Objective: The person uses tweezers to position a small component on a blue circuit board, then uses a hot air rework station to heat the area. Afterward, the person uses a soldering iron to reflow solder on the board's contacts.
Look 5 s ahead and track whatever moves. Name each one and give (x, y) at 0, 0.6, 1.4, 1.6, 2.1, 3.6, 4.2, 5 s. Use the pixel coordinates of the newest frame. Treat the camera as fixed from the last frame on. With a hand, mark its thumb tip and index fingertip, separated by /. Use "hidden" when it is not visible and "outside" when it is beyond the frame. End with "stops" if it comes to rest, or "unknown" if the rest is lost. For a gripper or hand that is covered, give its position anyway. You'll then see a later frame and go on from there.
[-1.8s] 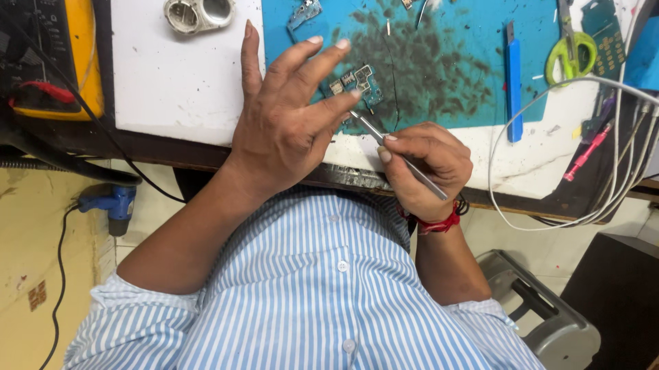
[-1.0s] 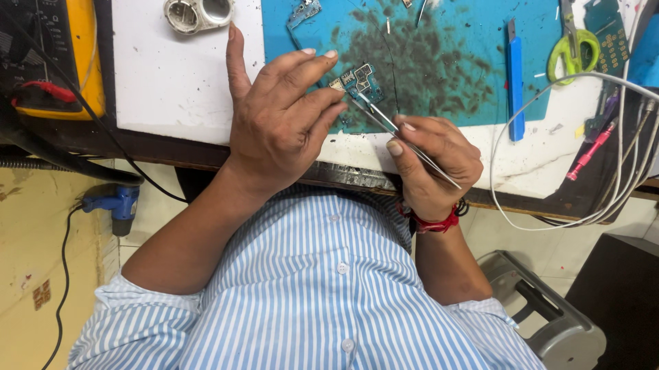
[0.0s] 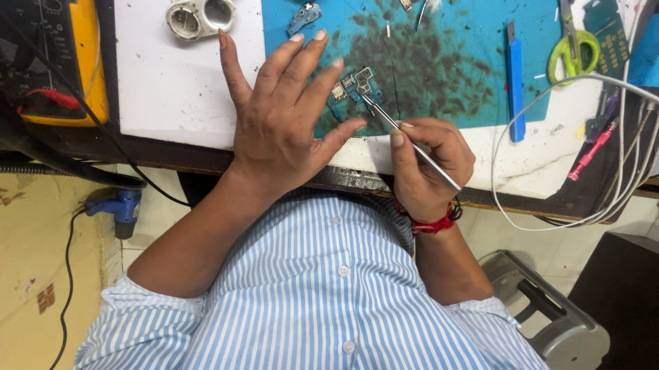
metal tweezers: (414, 145) (400, 149) (395, 149) (399, 150) (402, 147) (410, 148) (422, 131) (412, 144)
left hand: (356, 126)/(332, 73) (354, 128)/(332, 93) (353, 127)/(332, 92) (354, 127)/(331, 91) (354, 127)/(329, 92) (352, 124)/(338, 91) (342, 107)/(335, 105) (349, 115)/(337, 115)
right hand: (398, 129)/(407, 127) (383, 132)/(393, 133) (379, 134)/(388, 133) (381, 133)/(392, 134) (385, 129)/(395, 130) (397, 132)/(405, 133) (410, 130)/(423, 111) (388, 138)/(395, 127)

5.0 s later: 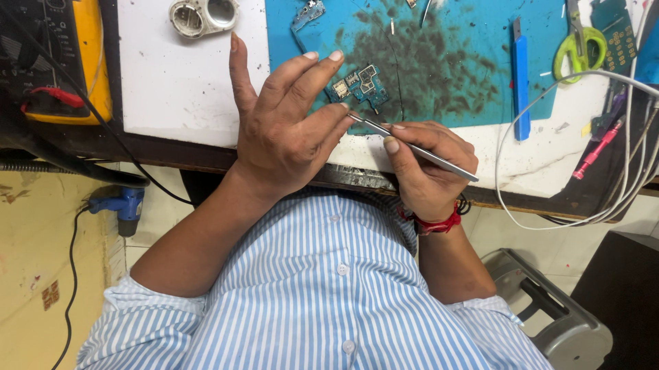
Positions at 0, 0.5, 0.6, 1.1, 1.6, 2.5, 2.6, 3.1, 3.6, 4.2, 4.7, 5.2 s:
metal tweezers: (414, 147) (428, 142) (422, 143) (412, 145) (411, 146) (409, 147) (410, 142) (410, 147) (412, 142) (410, 143) (420, 153) (456, 126)
left hand: (351, 118)/(338, 118) (360, 133)/(345, 99) (362, 143)/(345, 103) (361, 140)/(345, 104) (360, 139)/(345, 104) (360, 138)/(345, 103) (361, 139)/(343, 104) (361, 139)/(344, 105) (359, 140)/(345, 102) (360, 139)/(344, 103) (357, 129)/(359, 116) (348, 41)/outside
right hand: (390, 140)/(396, 130) (408, 125)/(419, 119) (401, 126)/(409, 121) (391, 125)/(399, 123) (387, 126)/(395, 124) (386, 127)/(395, 124) (387, 123)/(396, 120) (387, 127)/(395, 127) (390, 124)/(399, 120) (388, 127)/(395, 125) (391, 148)/(395, 138) (441, 118)/(455, 105)

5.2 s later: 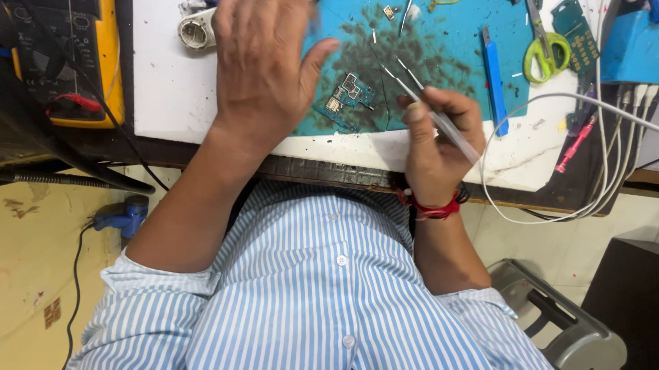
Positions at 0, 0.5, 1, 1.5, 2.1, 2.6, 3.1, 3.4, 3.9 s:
metal tweezers: (432, 113) (452, 145) (387, 127) (388, 124) (380, 116) (383, 107) (382, 102) stops
black and yellow hot air gun: hidden hidden hidden hidden hidden hidden hidden (182, 99) (178, 153)
left hand: (329, 41)/outside (317, 182)/(296, 169) outside/(21, 84) outside/(31, 48) outside/(32, 34) outside/(28, 28) outside/(11, 96) (154, 198)/(146, 103) (49, 242)/(86, 213)
right hand: (418, 106)/(431, 94) (447, 137)/(430, 140) (367, 120)/(376, 106) (367, 118)/(368, 104) (349, 122)/(364, 98) (345, 123)/(368, 84) (344, 124)/(370, 79) stops

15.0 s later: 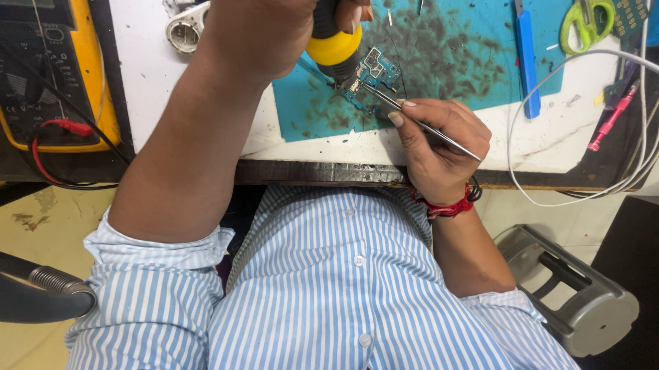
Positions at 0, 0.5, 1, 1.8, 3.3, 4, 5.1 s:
metal tweezers: (422, 122) (425, 123) (482, 88) (444, 103) (441, 108) (444, 104) (438, 107)
blue circuit board: (372, 72) (372, 72) (372, 72) (372, 72) (372, 72) (358, 71) (346, 53)
small metal charging port: (354, 84) (391, 56) (428, 28) stops
right hand: (394, 113)/(406, 105) (397, 113)/(408, 106) (470, 83)/(488, 71) (426, 100)/(445, 86) (421, 106)/(437, 91) (431, 104)/(449, 83) (427, 110)/(448, 92)

